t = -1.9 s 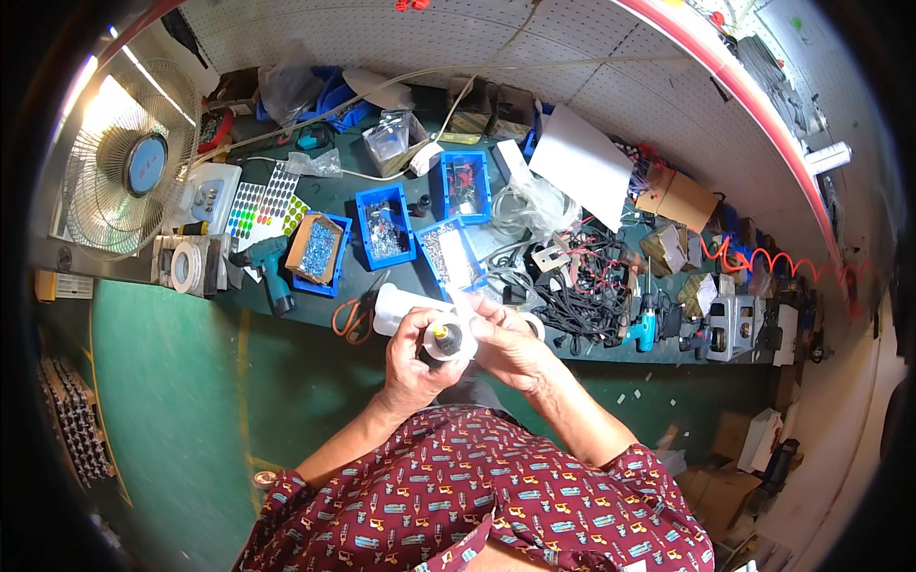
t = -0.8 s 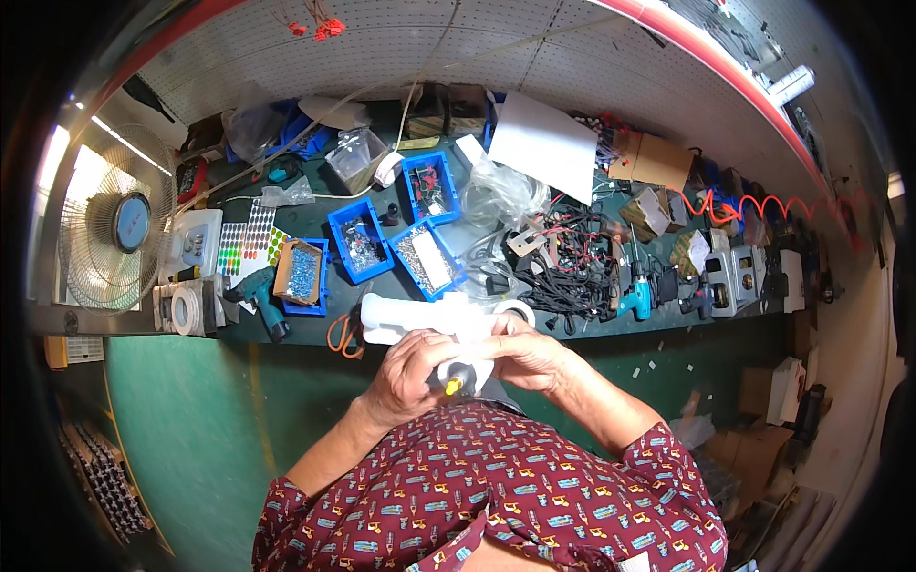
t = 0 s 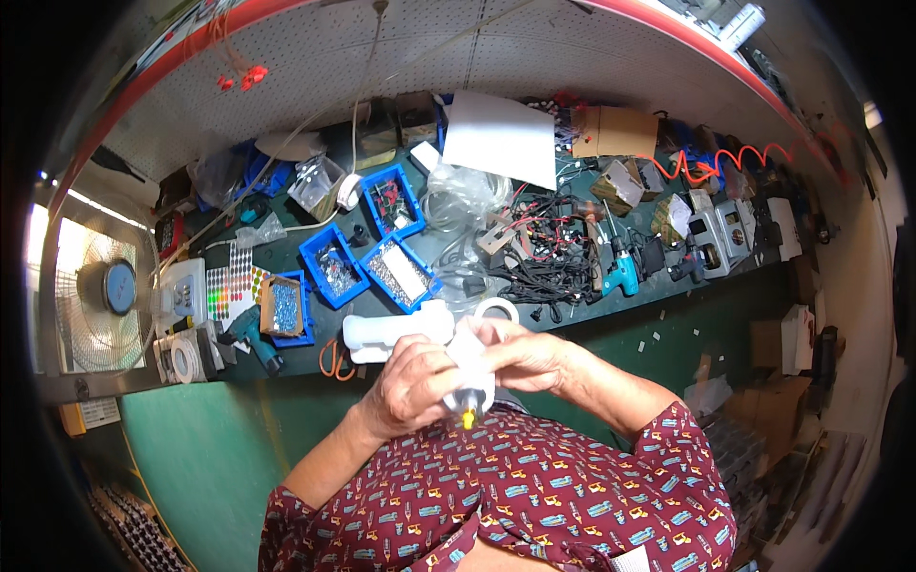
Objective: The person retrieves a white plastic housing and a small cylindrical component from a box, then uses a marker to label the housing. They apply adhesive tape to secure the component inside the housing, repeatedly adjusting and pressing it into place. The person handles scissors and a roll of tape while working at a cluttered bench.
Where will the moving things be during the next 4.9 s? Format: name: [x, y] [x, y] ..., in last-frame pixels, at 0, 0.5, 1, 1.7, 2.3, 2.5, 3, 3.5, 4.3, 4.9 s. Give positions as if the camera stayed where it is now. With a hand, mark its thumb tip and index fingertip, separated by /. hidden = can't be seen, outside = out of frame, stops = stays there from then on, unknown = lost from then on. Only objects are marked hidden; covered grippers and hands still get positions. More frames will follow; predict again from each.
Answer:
white-wrapped cylindrical component with yellow tips: [469, 390] [486, 385] [480, 337] [497, 347] [478, 341] [476, 344] [558, 357] [604, 319] [568, 257] [575, 232]
roll of clear tape with white core: [497, 316] [497, 316] [497, 316] [497, 316] [497, 316] [497, 316] [497, 316] [491, 320] [492, 267] [419, 244]
left hand: [458, 399]/[465, 369] [484, 394]/[480, 356] [482, 357]/[468, 321] [489, 365]/[485, 332] [478, 359]/[469, 325] [475, 360]/[469, 328] [490, 366]/[491, 345] [497, 353]/[492, 339] [452, 272]/[476, 272] [371, 240]/[403, 248]
right hand: [476, 364]/[443, 337] [495, 357]/[479, 335] [490, 362]/[482, 326] [496, 370]/[497, 326] [480, 364]/[479, 330] [476, 366]/[479, 335] [553, 366]/[556, 355] [607, 324]/[600, 320] [581, 263]/[559, 255] [582, 239]/[563, 228]

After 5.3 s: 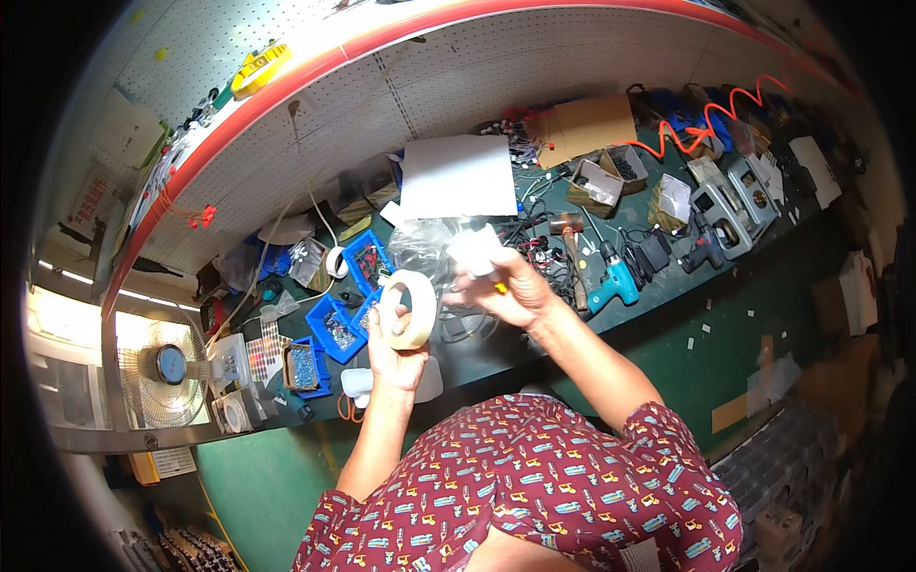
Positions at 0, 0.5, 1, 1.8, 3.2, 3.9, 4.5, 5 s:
white-wrapped cylindrical component with yellow tips: [475, 252] [432, 257] [432, 262] [452, 267] [445, 301] [462, 311] [462, 294] [463, 276]
roll of clear tape with white core: [408, 310] [430, 321] [432, 330] [441, 325] [447, 357] [462, 368] [486, 343] [470, 317]
left hand: [372, 308]/[398, 298] [400, 321]/[400, 309] [422, 333]/[420, 326] [418, 323]/[417, 320] [438, 317]/[418, 305] [462, 334]/[432, 296] [463, 336]/[421, 296] [473, 331]/[452, 316]
right hand: [497, 250]/[464, 248] [440, 254]/[421, 259] [437, 261]/[423, 265] [463, 267]/[443, 270] [448, 323]/[461, 289] [469, 337]/[473, 302] [466, 315]/[473, 283] [461, 291]/[469, 268]

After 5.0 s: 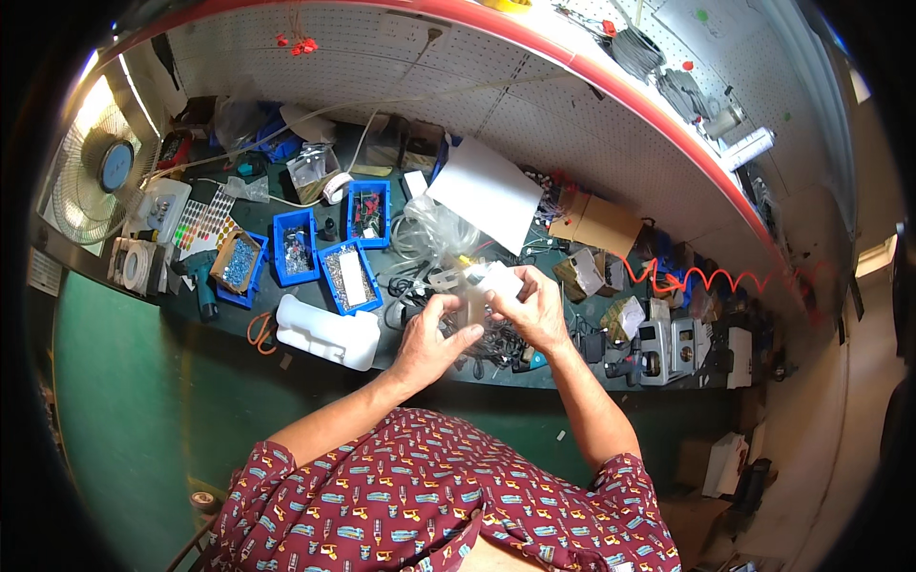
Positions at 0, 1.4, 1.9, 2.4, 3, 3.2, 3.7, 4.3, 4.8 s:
white-wrapped cylindrical component with yellow tips: [495, 282] [456, 345] [457, 334] [487, 278] [481, 268] [475, 279] [466, 298] [451, 289] [451, 327]
roll of clear tape with white core: [471, 317] [464, 298] [475, 255] [456, 319] [443, 330] [446, 330] [454, 333] [437, 322] [456, 297]
left hand: [476, 332]/[458, 308] [466, 305]/[478, 303] [481, 243]/[492, 252] [458, 306]/[467, 330] [458, 316]/[452, 332] [459, 315]/[456, 327] [450, 323]/[450, 254] [452, 310]/[450, 273] [452, 338]/[449, 314]
right hand: [492, 294]/[499, 278] [460, 371]/[466, 331] [457, 353]/[470, 321] [483, 296]/[498, 264] [483, 290]/[492, 248] [482, 301]/[481, 260] [481, 318]/[471, 281] [431, 341]/[424, 321] [446, 328]/[444, 305]

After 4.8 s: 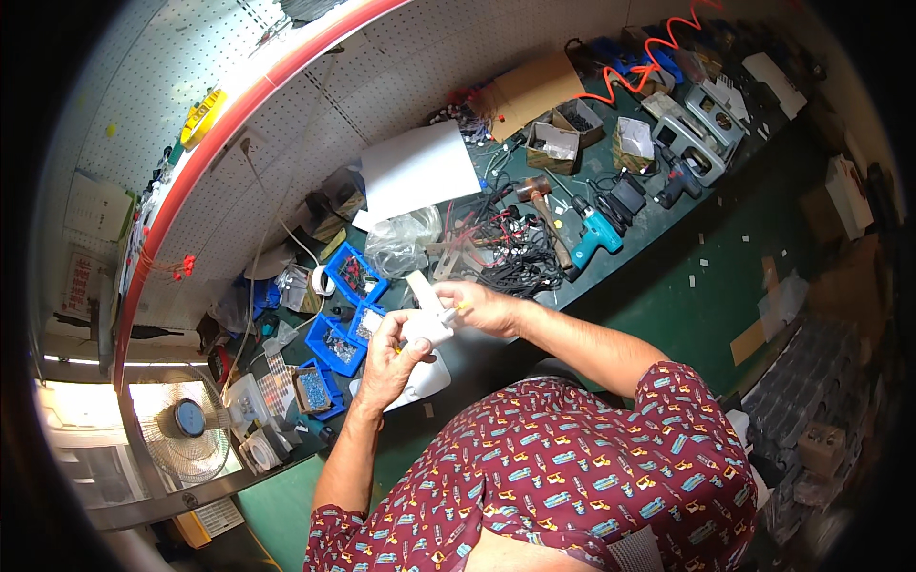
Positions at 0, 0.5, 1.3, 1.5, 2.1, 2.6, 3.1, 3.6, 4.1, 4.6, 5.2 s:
white-wrapped cylindrical component with yellow tips: [426, 329] [444, 341] [372, 281] [366, 273] [388, 281] [446, 308] [456, 322] [488, 293] [473, 261] [467, 260] [482, 245]
roll of clear tape with white core: [425, 295] [419, 271] [478, 315] [489, 318] [494, 311] [483, 303] [493, 316] [503, 330] [475, 286] [463, 285] [466, 271]
orange-handled scissors: [361, 418] [361, 418] [361, 418] [361, 418] [361, 418] [361, 418] [361, 418] [361, 418] [376, 398] [371, 411] [493, 323]
left hand: [428, 340]/[423, 317] [455, 354]/[433, 335] [389, 289]/[367, 282] [379, 283]/[358, 275] [380, 293]/[378, 278] [420, 303]/[446, 303] [446, 314]/[465, 319] [375, 399]/[368, 392] [383, 418]/[369, 407] [383, 408]/[387, 409] [516, 324]/[522, 305]
right hand: [438, 325]/[425, 308] [400, 251]/[395, 263] [464, 323]/[473, 341] [477, 325]/[483, 340] [484, 316]/[497, 332] [474, 301]/[481, 312] [469, 329]/[442, 298] [482, 303]/[488, 292] [462, 261]/[471, 255] [459, 259]/[465, 254] [474, 245]/[482, 240]

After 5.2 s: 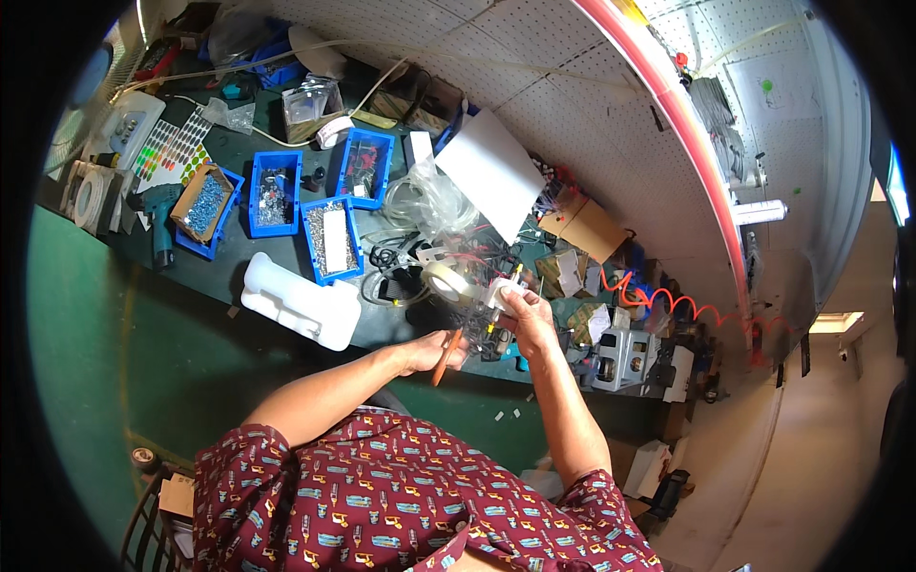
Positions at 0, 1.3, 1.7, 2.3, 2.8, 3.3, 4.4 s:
white-wrapped cylindrical component with yellow tips: [505, 296] [517, 324] [495, 325] [455, 321] [460, 323] [338, 333] [376, 324]
roll of clear tape with white core: [448, 282] [460, 287] [448, 307] stops
orange-handled scissors: [451, 350] [453, 317] [449, 322] [444, 331] [439, 339] stops
left hand: [461, 366]/[467, 353] [450, 314]/[448, 306] [470, 305]/[467, 305] [438, 342]/[426, 344] [244, 293]/[243, 283] [287, 303]/[304, 272] [306, 310]/[298, 308]
right hand: [505, 292]/[503, 290] [516, 316]/[493, 308] [474, 340]/[473, 314] [446, 300]/[443, 299] [478, 314]/[468, 307] [330, 339]/[343, 323] [374, 320]/[381, 310]

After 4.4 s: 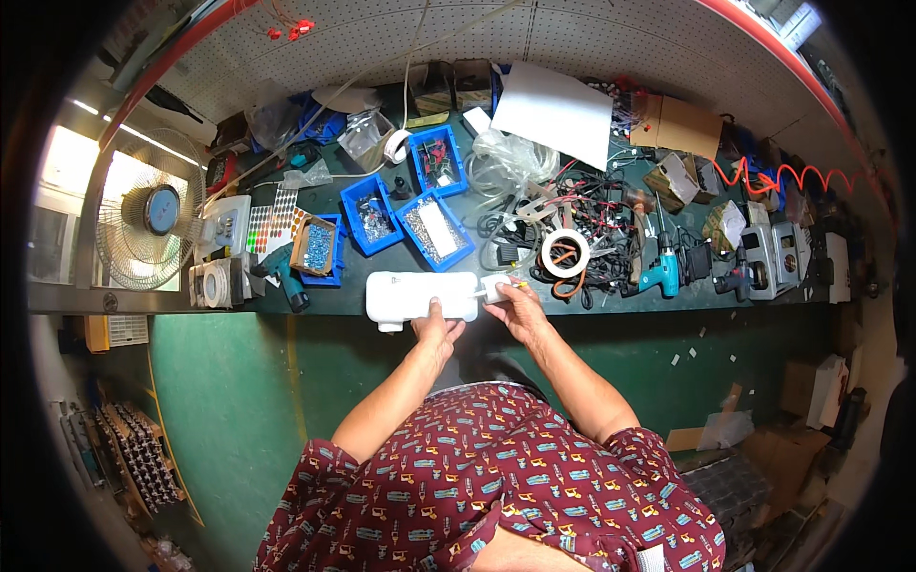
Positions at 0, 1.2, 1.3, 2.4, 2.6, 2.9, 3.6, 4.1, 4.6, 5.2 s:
white-wrapped cylindrical component with yellow tips: [495, 287] [440, 279] stops
clear flexible tube: hidden hidden hidden hidden hidden hidden [505, 222] [524, 217] [525, 215] [497, 221]
left hand: [436, 297]/[431, 299] [408, 283]/[397, 258] [407, 286]/[393, 257] [398, 289]/[386, 266] [398, 289]/[385, 266] [396, 289]/[379, 266] [384, 287]/[371, 262] [492, 241]/[494, 242] [539, 221]/[548, 232] [405, 208]/[386, 188]
right hand: [497, 286]/[505, 276] [456, 295]/[451, 267] [456, 295]/[450, 267] [460, 294]/[459, 275] [455, 296]/[457, 274] [456, 289]/[467, 262] [507, 239]/[507, 247] [562, 222]/[551, 232] [557, 241]/[534, 244] [538, 214]/[528, 212]

